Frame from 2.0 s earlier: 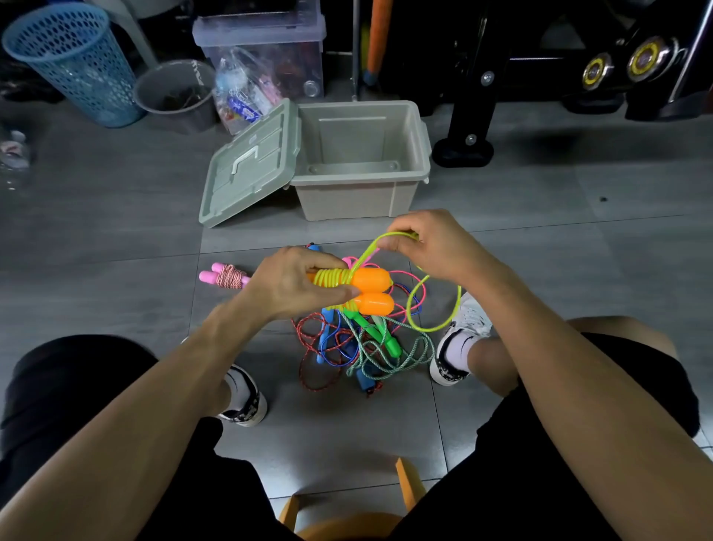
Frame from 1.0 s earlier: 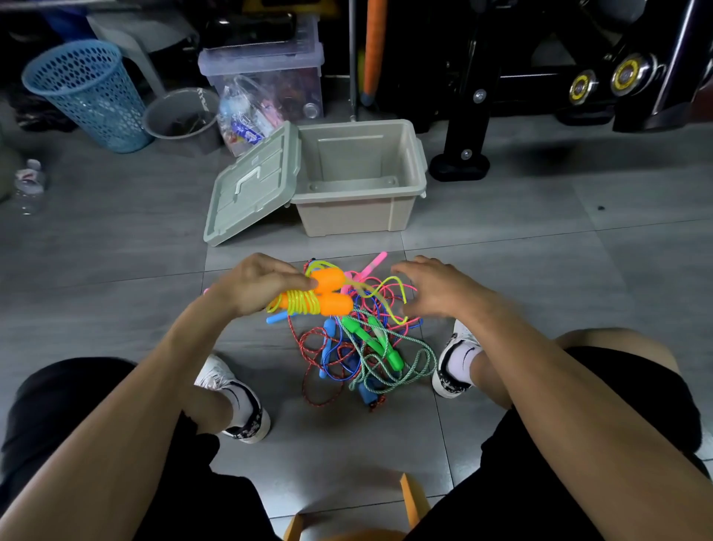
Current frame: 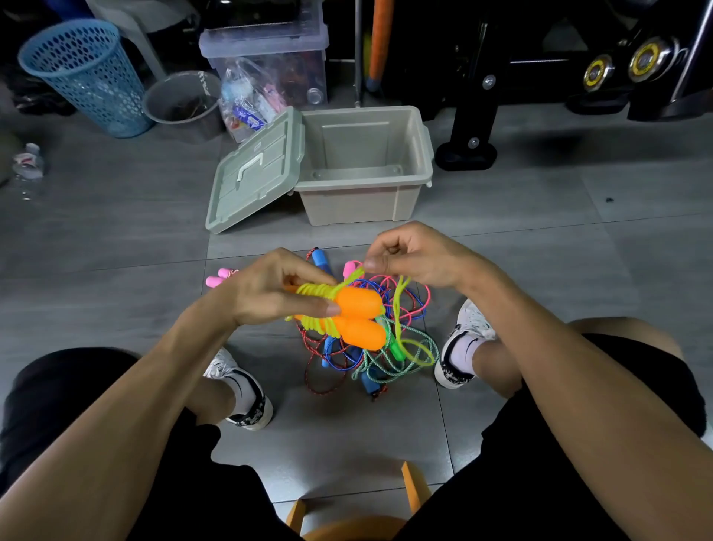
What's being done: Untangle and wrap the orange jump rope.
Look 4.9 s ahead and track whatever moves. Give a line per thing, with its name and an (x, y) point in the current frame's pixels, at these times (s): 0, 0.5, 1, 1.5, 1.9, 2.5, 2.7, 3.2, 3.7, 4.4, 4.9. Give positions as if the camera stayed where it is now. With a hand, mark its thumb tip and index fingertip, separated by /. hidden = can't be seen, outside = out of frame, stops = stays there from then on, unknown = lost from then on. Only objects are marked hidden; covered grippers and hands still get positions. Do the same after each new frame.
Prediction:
orange jump rope with yellow cord: (340, 312) (322, 239) (367, 285) (273, 210) (263, 208) (368, 288) (383, 298) (370, 268) (351, 274) (328, 243) (293, 214)
left hand: (336, 308)/(341, 301) (313, 218)/(313, 252) (361, 261)/(343, 290) (254, 186)/(272, 218) (239, 182)/(258, 220) (362, 264)/(349, 267) (365, 273)/(349, 290) (380, 286)/(359, 288) (353, 286)/(355, 285) (334, 238)/(337, 248) (295, 256)/(301, 243)
right hand: (359, 263)/(362, 270) (344, 291)/(367, 298) (364, 246)/(370, 250) (392, 257)/(404, 275) (352, 284)/(371, 292) (383, 235)/(389, 245) (380, 238)/(385, 258) (379, 224)/(380, 244) (371, 222)/(370, 238) (373, 218)/(369, 228) (360, 263)/(375, 278)

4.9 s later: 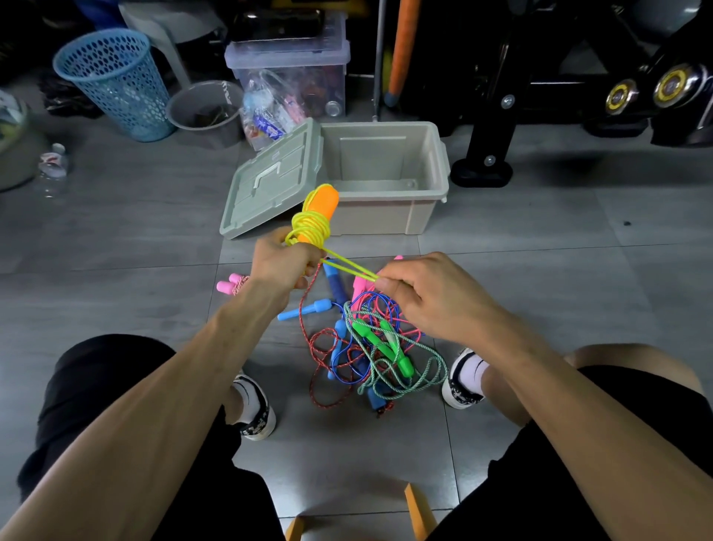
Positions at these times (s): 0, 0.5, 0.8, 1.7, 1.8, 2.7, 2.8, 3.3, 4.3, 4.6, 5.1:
orange jump rope with yellow cord: (312, 224) (342, 239) (344, 237) (368, 249) (367, 242) (364, 239) (365, 246) (365, 255) (374, 271) (367, 285) (363, 279)
left hand: (310, 266)/(317, 254) (340, 230)/(341, 238) (349, 231)/(338, 232) (357, 242)/(365, 236) (344, 240)/(359, 229) (350, 243)/(349, 230) (352, 250)/(350, 239) (350, 255)/(342, 251) (351, 257)/(351, 255) (338, 256)/(343, 254) (333, 246)/(338, 244)
right hand: (378, 276)/(392, 293) (405, 249)/(410, 264) (373, 264)/(399, 272) (374, 235)/(390, 232) (379, 228)/(390, 223) (381, 224)/(371, 209) (380, 226)/(369, 217) (378, 227)/(368, 225) (379, 232)/(372, 223) (369, 237)/(359, 233) (363, 250)/(358, 240)

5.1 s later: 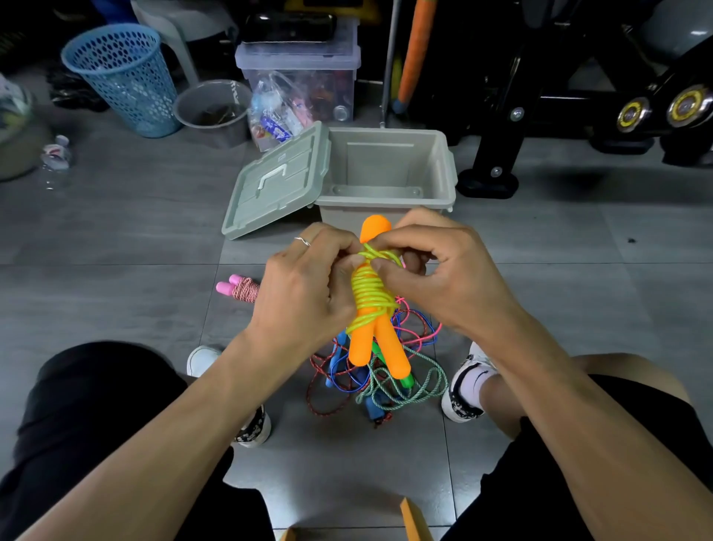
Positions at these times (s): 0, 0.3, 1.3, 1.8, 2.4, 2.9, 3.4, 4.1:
orange jump rope with yellow cord: (373, 290) (372, 289) (368, 287) (377, 278) (364, 277) (349, 287) (351, 294) (325, 287)
left hand: (344, 255)/(348, 253) (345, 249)/(352, 249) (350, 247)/(360, 250) (376, 248)/(376, 257) (366, 257)/(360, 260) (366, 234)/(339, 260) (361, 250)/(336, 276) (316, 240)/(310, 266)
right hand: (375, 260)/(370, 249) (376, 256)/(376, 257) (384, 243)/(375, 247) (394, 238)/(379, 236) (380, 252)/(383, 243) (370, 268)/(379, 285) (362, 279)/(383, 297) (337, 254)/(353, 284)

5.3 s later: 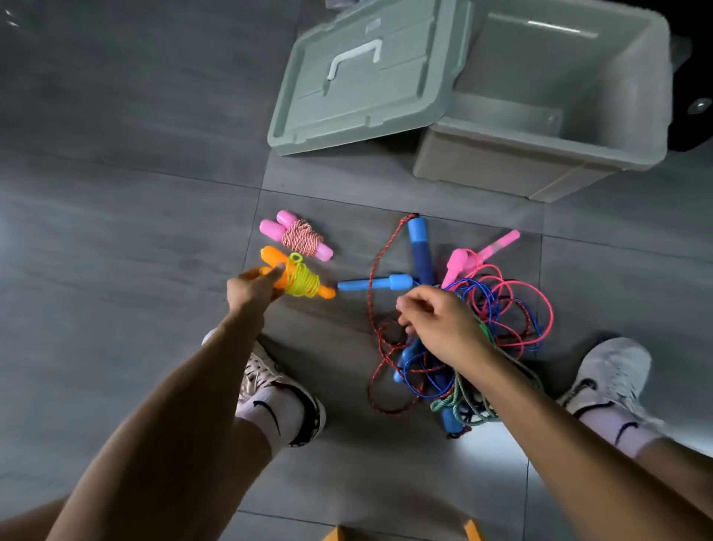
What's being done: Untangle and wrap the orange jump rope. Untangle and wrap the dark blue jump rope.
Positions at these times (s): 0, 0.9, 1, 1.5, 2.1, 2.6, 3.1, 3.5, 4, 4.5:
orange jump rope with yellow cord: (297, 277) (310, 289) stops
dark blue jump rope with red cord: (410, 284) (432, 259) (434, 261) (513, 246) outside hidden hidden outside outside outside
light blue jump rope: (390, 284) (390, 284) (390, 284) (396, 304) (429, 387) stops
left hand: (286, 266)/(280, 275) (427, 249)/(413, 259) (427, 247)/(411, 256) (456, 244)/(439, 241) (579, 333)/(576, 332) (585, 206)/(577, 230) (617, 245)/(639, 268) (551, 334)/(608, 370) (659, 402)/outside (567, 249)/(624, 281)
right hand: (400, 299)/(397, 312) (502, 288)/(503, 290) (502, 289)/(500, 291) (549, 293)/(548, 299) outside outside unknown

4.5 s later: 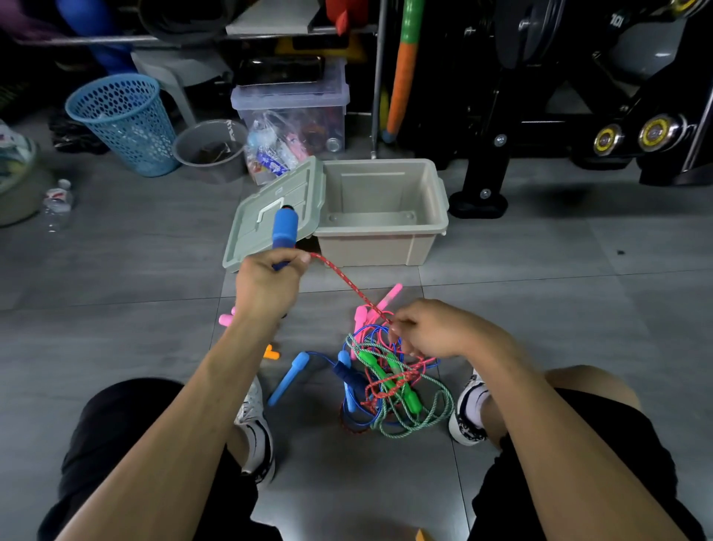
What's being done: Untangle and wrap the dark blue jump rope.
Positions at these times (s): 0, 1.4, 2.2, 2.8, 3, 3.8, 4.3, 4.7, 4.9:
dark blue jump rope with red cord: (290, 245) (324, 273) (304, 271) (331, 243) (305, 242) (318, 239) (347, 275) (308, 243) (300, 293)
left hand: (305, 260)/(314, 262) (333, 299)/(340, 292) (307, 294)/(314, 296) (335, 266)/(344, 268) (309, 257)/(320, 259) (326, 260)/(333, 262) (359, 305)/(360, 300) (314, 258)/(321, 260) (304, 311)/(307, 315)
right hand: (396, 319)/(396, 339) (388, 260)/(371, 266) (386, 284)/(381, 301) (383, 301)/(377, 320) (392, 302)/(386, 320) (394, 316)/(392, 335) (371, 300)/(369, 317) (392, 316)/(386, 333) (399, 272)/(384, 284)

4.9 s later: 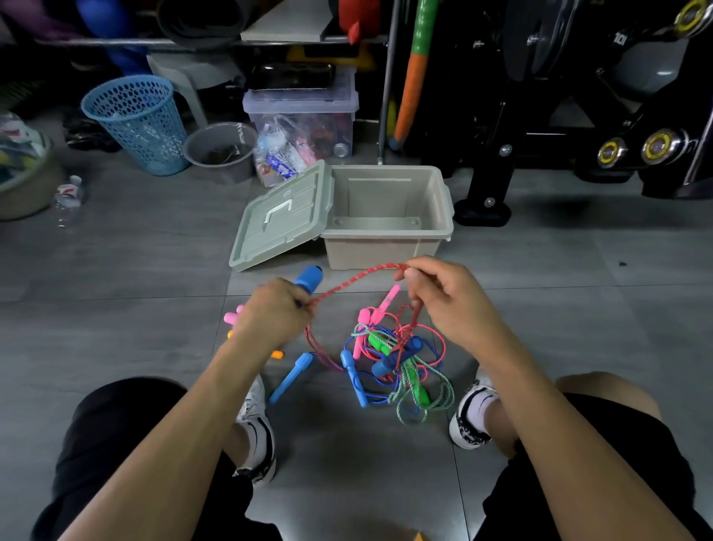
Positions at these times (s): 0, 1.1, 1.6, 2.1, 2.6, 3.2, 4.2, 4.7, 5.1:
dark blue jump rope with red cord: (310, 290) (339, 287) (334, 245) (324, 280) (362, 266) (319, 298) (335, 303) (394, 284) (359, 261)
light blue jump rope: (325, 369) (325, 369) (325, 369) (325, 369) (325, 369) (335, 382) (352, 380) (363, 391) (365, 384)
pink jump rope with bright pink cord: (379, 323) (368, 332) (375, 329) (376, 342) (386, 351) (394, 351) (412, 360) (405, 359) (416, 361)
left hand: (312, 308)/(315, 312) (353, 318)/(353, 312) (339, 270)/(344, 274) (332, 310)/(339, 295) (366, 295)/(371, 301) (314, 320)/(325, 323) (335, 323)/(341, 325) (392, 309)/(397, 316) (364, 281)/(372, 292)
right hand: (407, 271)/(393, 282) (382, 305)/(383, 321) (405, 309)/(399, 325) (394, 304)/(393, 319) (386, 307)/(387, 322) (402, 304)/(407, 321) (418, 316)/(427, 329) (410, 333)/(416, 339) (424, 327)/(418, 327)

